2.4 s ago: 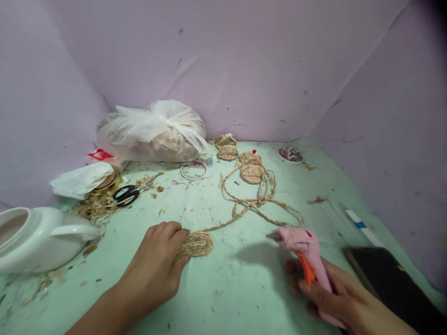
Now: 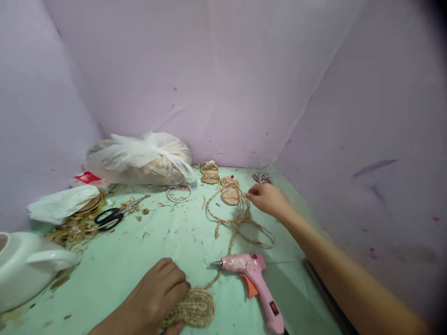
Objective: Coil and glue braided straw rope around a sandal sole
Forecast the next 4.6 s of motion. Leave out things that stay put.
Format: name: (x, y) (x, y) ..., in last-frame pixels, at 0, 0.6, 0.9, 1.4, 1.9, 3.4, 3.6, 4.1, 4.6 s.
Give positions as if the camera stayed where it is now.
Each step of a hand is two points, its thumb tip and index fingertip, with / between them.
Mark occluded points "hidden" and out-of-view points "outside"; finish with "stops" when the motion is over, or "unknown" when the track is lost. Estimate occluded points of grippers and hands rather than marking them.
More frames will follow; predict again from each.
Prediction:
coiled straw sandal sole: (189, 308) (191, 305) (191, 307) (192, 305) (183, 288) (191, 289) (191, 289) (189, 283) (187, 278)
small straw sandal with red decoration: (230, 190) (230, 190) (229, 189) (232, 175) stops
left hand: (177, 309)/(194, 296) (181, 296)/(187, 295) (184, 307)/(192, 294) (181, 300)/(190, 294) (176, 297)/(186, 279) (179, 292)/(189, 279) (178, 293)/(189, 280) (175, 287)/(186, 272) (174, 283)/(185, 268)
right hand: (246, 199)/(250, 198) (236, 193)/(236, 189) (229, 215)/(226, 209) (232, 196)/(231, 191) (265, 322)/(270, 308) (257, 297)/(250, 309) (258, 299)/(251, 311) (260, 297)/(256, 314) (262, 298)/(258, 314)

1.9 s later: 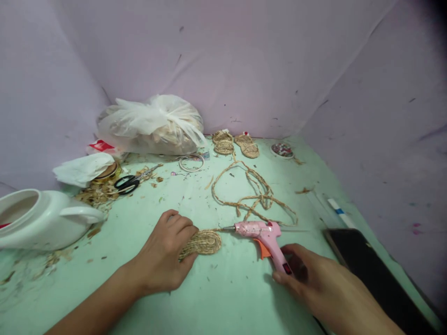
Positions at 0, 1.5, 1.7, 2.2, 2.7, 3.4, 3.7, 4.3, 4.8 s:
pink hot glue gun: (264, 236) (271, 241) (271, 241) (274, 241) (276, 241) (282, 240) (282, 240) (281, 242) (277, 243)
coiled straw sandal sole: (198, 244) (206, 245) (206, 245) (204, 241) (202, 237) (201, 237) (201, 237) (200, 233) (202, 233)
left hand: (193, 251)/(201, 237) (195, 247)/(204, 237) (194, 248)/(204, 238) (191, 243)/(201, 231) (189, 240)/(199, 228) (191, 240)/(200, 227) (191, 240)/(200, 227) (194, 237)/(199, 225) (199, 236)/(202, 225)
right hand: (276, 277)/(281, 266) (273, 257)/(263, 266) (274, 259)/(264, 267) (276, 257)/(269, 270) (278, 258)/(271, 270) (283, 256)/(277, 268) unknown

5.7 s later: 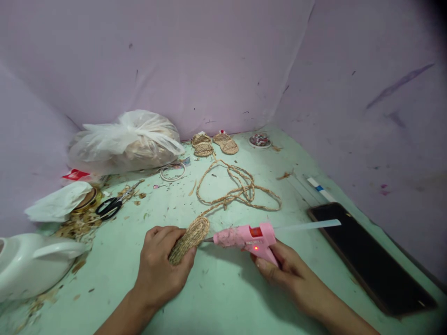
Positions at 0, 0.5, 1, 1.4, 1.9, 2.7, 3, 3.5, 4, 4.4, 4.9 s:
pink hot glue gun: (251, 240) (281, 172) (263, 172) stops
coiled straw sandal sole: (189, 240) (185, 244) (183, 255) (185, 253) (184, 252) (186, 253) (187, 254) (189, 254) (190, 255) (191, 257) (194, 264)
braided straw rope: (235, 192) (235, 192) (235, 192) (233, 187) (244, 202) (253, 224) (254, 226) (253, 231) (254, 232) (253, 233) (252, 223)
left hand: (189, 244)/(187, 236) (181, 249)/(180, 238) (178, 262)/(179, 250) (177, 262)/(182, 250) (178, 258)/(182, 248) (179, 257)/(181, 250) (183, 258)/(183, 255) (185, 258)/(182, 262) (187, 261)/(183, 265) (180, 264)/(185, 267) (171, 278)/(180, 285)
right hand: (254, 259)/(257, 264) (272, 177)/(269, 184) (241, 189)/(233, 181) (209, 222)/(202, 229) (217, 231)/(209, 237) (216, 253)/(212, 259) (215, 257)/(210, 262) (211, 267)/(205, 272) (211, 277)/(203, 276) (207, 277)/(200, 274) (193, 287)/(199, 260)

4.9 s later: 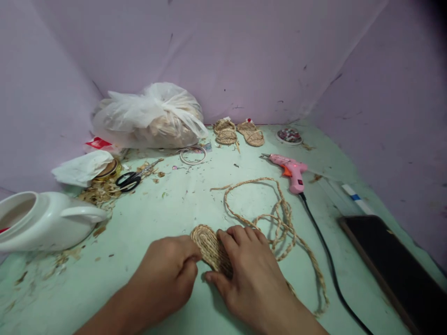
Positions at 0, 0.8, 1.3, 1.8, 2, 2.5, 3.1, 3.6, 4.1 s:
braided straw rope: (275, 220) (269, 208) (261, 215) stops
left hand: (190, 259)/(198, 267) (200, 259)/(208, 230) (191, 252)/(205, 229) (195, 256)/(206, 234) (197, 260)/(206, 238) (213, 265)/(214, 271) (209, 270)/(219, 252) (212, 266)/(216, 261) (207, 263)/(214, 233)
right hand: (210, 271)/(217, 246) (247, 249)/(224, 233) unknown

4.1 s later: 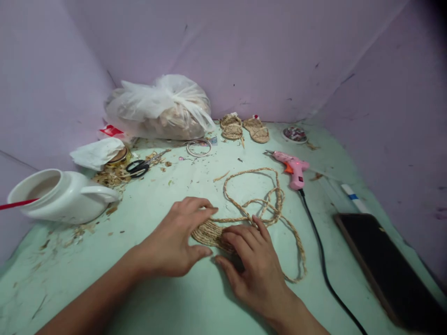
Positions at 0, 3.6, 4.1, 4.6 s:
pink hot glue gun: (293, 167) (292, 162) (309, 208) (253, 227)
coiled straw sandal sole: (215, 235) (203, 220) (204, 223) (202, 225)
left hand: (208, 242)/(216, 218) (186, 223)/(179, 215) (186, 225)/(183, 219) (187, 228)/(184, 220)
right hand: (224, 251)/(221, 242) (288, 168)/(289, 168) (313, 231)/(290, 223) (260, 247)/(249, 243)

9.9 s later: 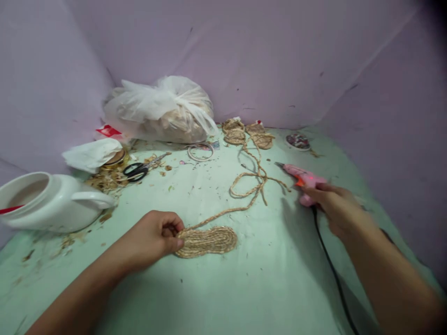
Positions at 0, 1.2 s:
pink hot glue gun: (307, 181) (283, 180)
left hand: (184, 244)/(181, 241) (185, 254)/(191, 238)
right hand: (297, 185)/(308, 187) (216, 247)/(202, 208)

